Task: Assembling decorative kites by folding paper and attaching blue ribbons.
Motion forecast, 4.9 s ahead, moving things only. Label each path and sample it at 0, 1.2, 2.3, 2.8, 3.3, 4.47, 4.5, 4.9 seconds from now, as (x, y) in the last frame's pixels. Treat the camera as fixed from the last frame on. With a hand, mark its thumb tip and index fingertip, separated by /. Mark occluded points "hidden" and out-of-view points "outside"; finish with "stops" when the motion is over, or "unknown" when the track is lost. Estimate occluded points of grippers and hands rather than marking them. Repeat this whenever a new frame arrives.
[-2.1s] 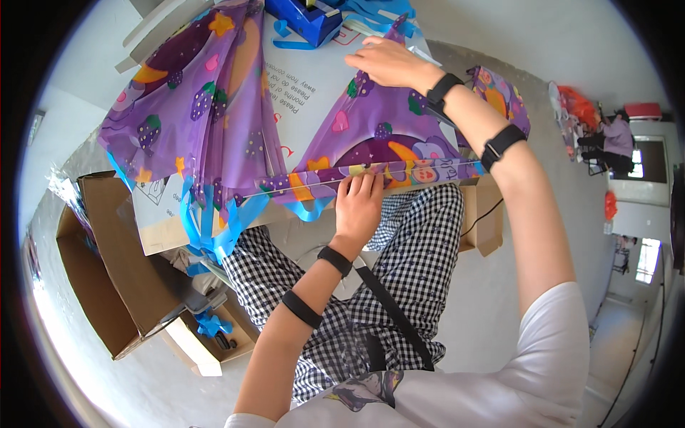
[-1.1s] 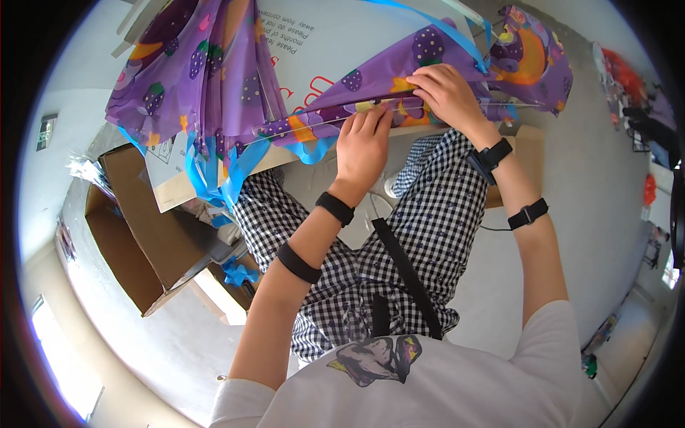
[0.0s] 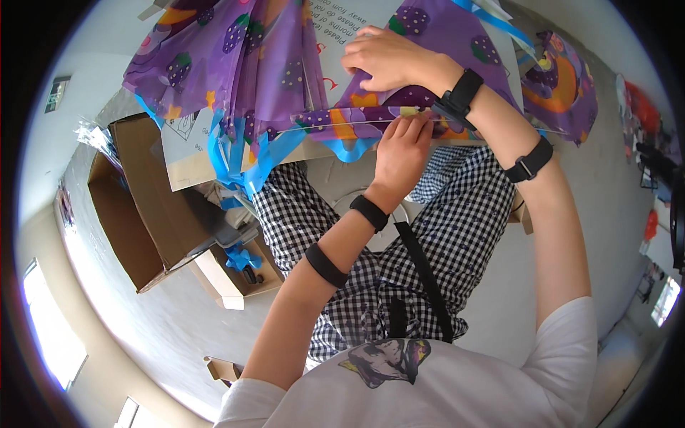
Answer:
purple patterned kite: (428, 91) (435, 88) (435, 100) (436, 97) (431, 100) (455, 93) (453, 89) (454, 96)
left hand: (423, 143)/(429, 122) (422, 149)/(428, 131) (421, 145)/(429, 126) (417, 139)/(426, 124) (378, 121)/(383, 101) (420, 112)/(432, 98) (419, 112)/(432, 98) (414, 114)/(427, 101)
right hand: (370, 80)/(363, 68) (364, 108)/(366, 104) (442, 57)/(434, 52) (443, 100)/(442, 92) (436, 98)/(440, 93) (443, 96)/(447, 90) (445, 95)/(450, 87) (511, 83)/(514, 88)

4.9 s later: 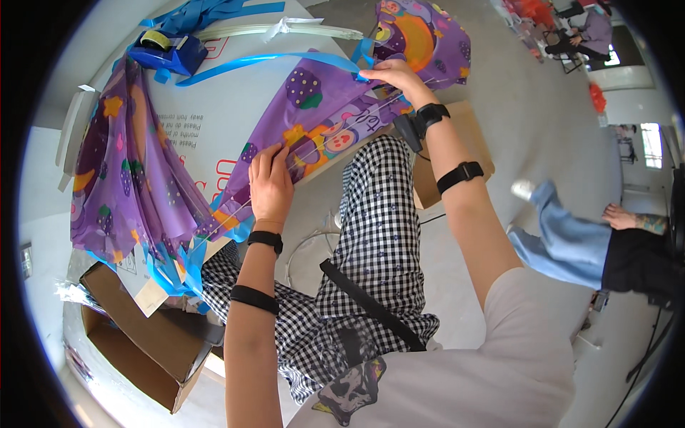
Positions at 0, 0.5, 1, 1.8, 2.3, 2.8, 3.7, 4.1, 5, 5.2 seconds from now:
blue ribbon kite tail: (294, 56) (295, 60) (298, 55) (386, 29) (392, 33) (389, 65) (373, 68) (364, 81) (369, 79) (382, 69)
left hand: (281, 165)/(285, 148) (282, 166)/(287, 146) (282, 169)/(288, 148) (277, 175)/(284, 152) (274, 182)/(282, 158) (273, 185)/(280, 159) unknown
right hand: (360, 76)/(370, 78) (364, 87)/(371, 81) (370, 33)/(366, 31) outside outside/(418, 4) (394, 41)/(407, 57) (380, 56)/(373, 61) (360, 70)/(355, 75) (370, 60)/(363, 60) (400, 33)/(392, 29)

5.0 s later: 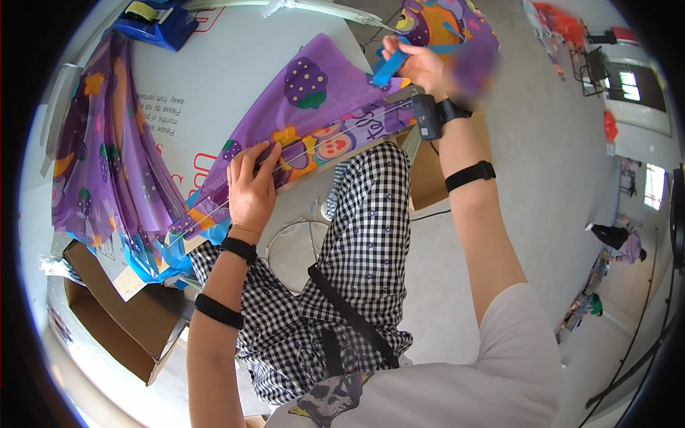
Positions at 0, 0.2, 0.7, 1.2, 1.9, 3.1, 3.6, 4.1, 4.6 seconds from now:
purple patterned kite: (296, 125) (296, 125) (296, 123) (302, 116) (297, 120) (282, 139) (277, 138) stops
blue ribbon kite tail: (392, 64) (410, 55) (333, 5) (282, 135) (269, 143) (239, 172) stops
left hand: (264, 173)/(278, 147) (263, 173)/(278, 146) (266, 168)/(275, 142) (275, 168)/(261, 147) (283, 160)/(260, 132) (268, 154)/(249, 125) (265, 150)/(252, 122) (269, 153)/(248, 124) (261, 151)/(259, 131)
right hand: (397, 40)/(388, 37) (439, 17)/(431, 10) (275, 25)/(268, 15) (213, 189)/(223, 184) (206, 229)/(211, 230) (249, 152)/(248, 141) (266, 160)/(256, 144) (264, 150)/(263, 144) (243, 132)/(242, 104)

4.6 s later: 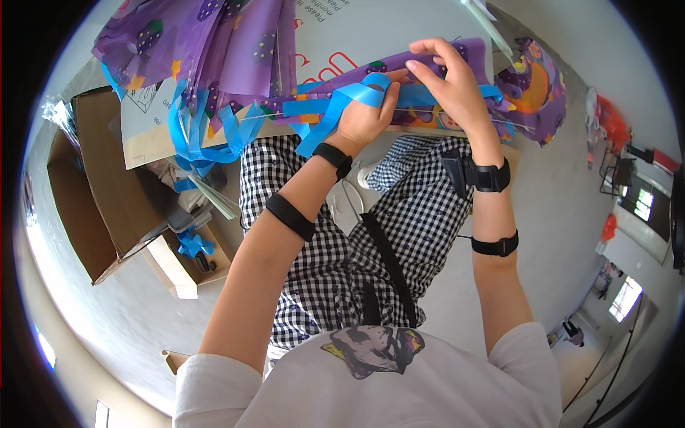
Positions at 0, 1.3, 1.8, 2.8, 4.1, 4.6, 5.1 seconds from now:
purple patterned kite: (412, 88) (412, 89) (412, 89) (431, 88) (424, 83) stops
blue ribbon kite tail: (364, 93) (341, 85) (353, 93) (441, 87) (432, 86) stops
left hand: (399, 87)/(400, 71) (413, 98)/(410, 87) (406, 101)/(403, 93) (375, 93)/(382, 74) (391, 112)/(396, 87) (376, 125)/(391, 90) (380, 113)/(392, 88)
right hand: (409, 63)/(416, 43) (311, 85)/(293, 75) (366, 105)/(342, 76) (487, 85)/(489, 66) (437, 102)/(437, 86) (441, 131)/(441, 89) (449, 117)/(441, 96)

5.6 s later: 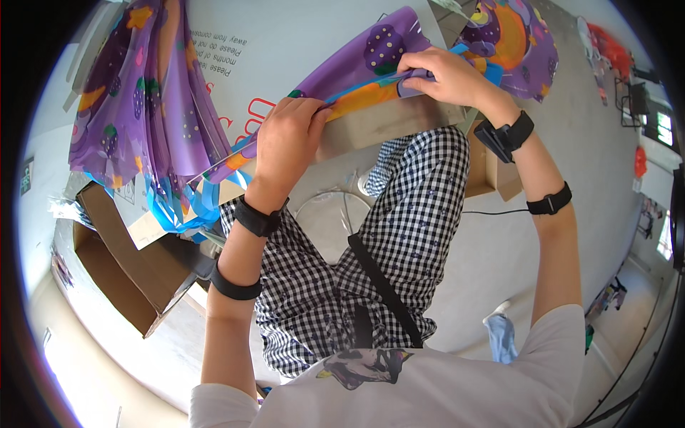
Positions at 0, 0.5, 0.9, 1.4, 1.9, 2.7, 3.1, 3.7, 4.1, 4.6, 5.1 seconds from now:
purple patterned kite: (364, 86) (365, 79) (366, 82) (365, 84) (370, 85) (369, 85) (365, 106) (338, 108) (321, 123) (325, 133) (350, 131)
blue ribbon strip: hidden hidden hidden hidden hidden hidden (371, 120) (292, 131) (288, 136) (295, 139) (239, 160)
left hand: (326, 113)/(322, 104) (318, 105)/(310, 104) (311, 106)/(302, 106) (321, 115)/(316, 102) (323, 133)/(328, 106) (322, 128)/(329, 109) (322, 132)/(321, 117) (341, 145)/(335, 125) (340, 126)/(338, 119) (346, 125)/(347, 123) (348, 135)/(342, 128)
right hand: (407, 85)/(404, 73) (416, 78)/(425, 65) (419, 68)/(431, 62) (420, 67)/(433, 59) (440, 79)/(450, 67) (413, 94)/(398, 80) (413, 104)/(405, 91) (386, 114)/(376, 87) (391, 118)/(379, 100) (401, 135)/(388, 114) (225, 219)/(189, 166)

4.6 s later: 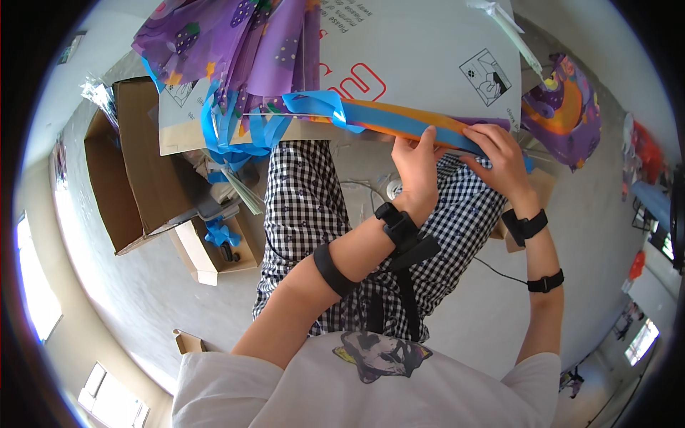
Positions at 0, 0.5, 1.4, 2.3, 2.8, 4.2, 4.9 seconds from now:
purple patterned kite: (407, 123) (433, 130) (399, 113) (389, 114) (386, 119) (220, 181) (223, 172)
blue ribbon strip: (375, 117) (315, 111) (518, 109) (463, 26) (487, 56) (504, 88) (485, 60)
left hand: (429, 124)/(428, 123) (431, 132)/(426, 125) (399, 110)/(395, 105) (387, 113)/(381, 108) (394, 121)/(388, 114) (180, 214)/(176, 199) (180, 207)/(177, 193)
right hand: (469, 152)/(468, 130) (300, 151)/(297, 82) (607, 132)/(598, 121) unknown

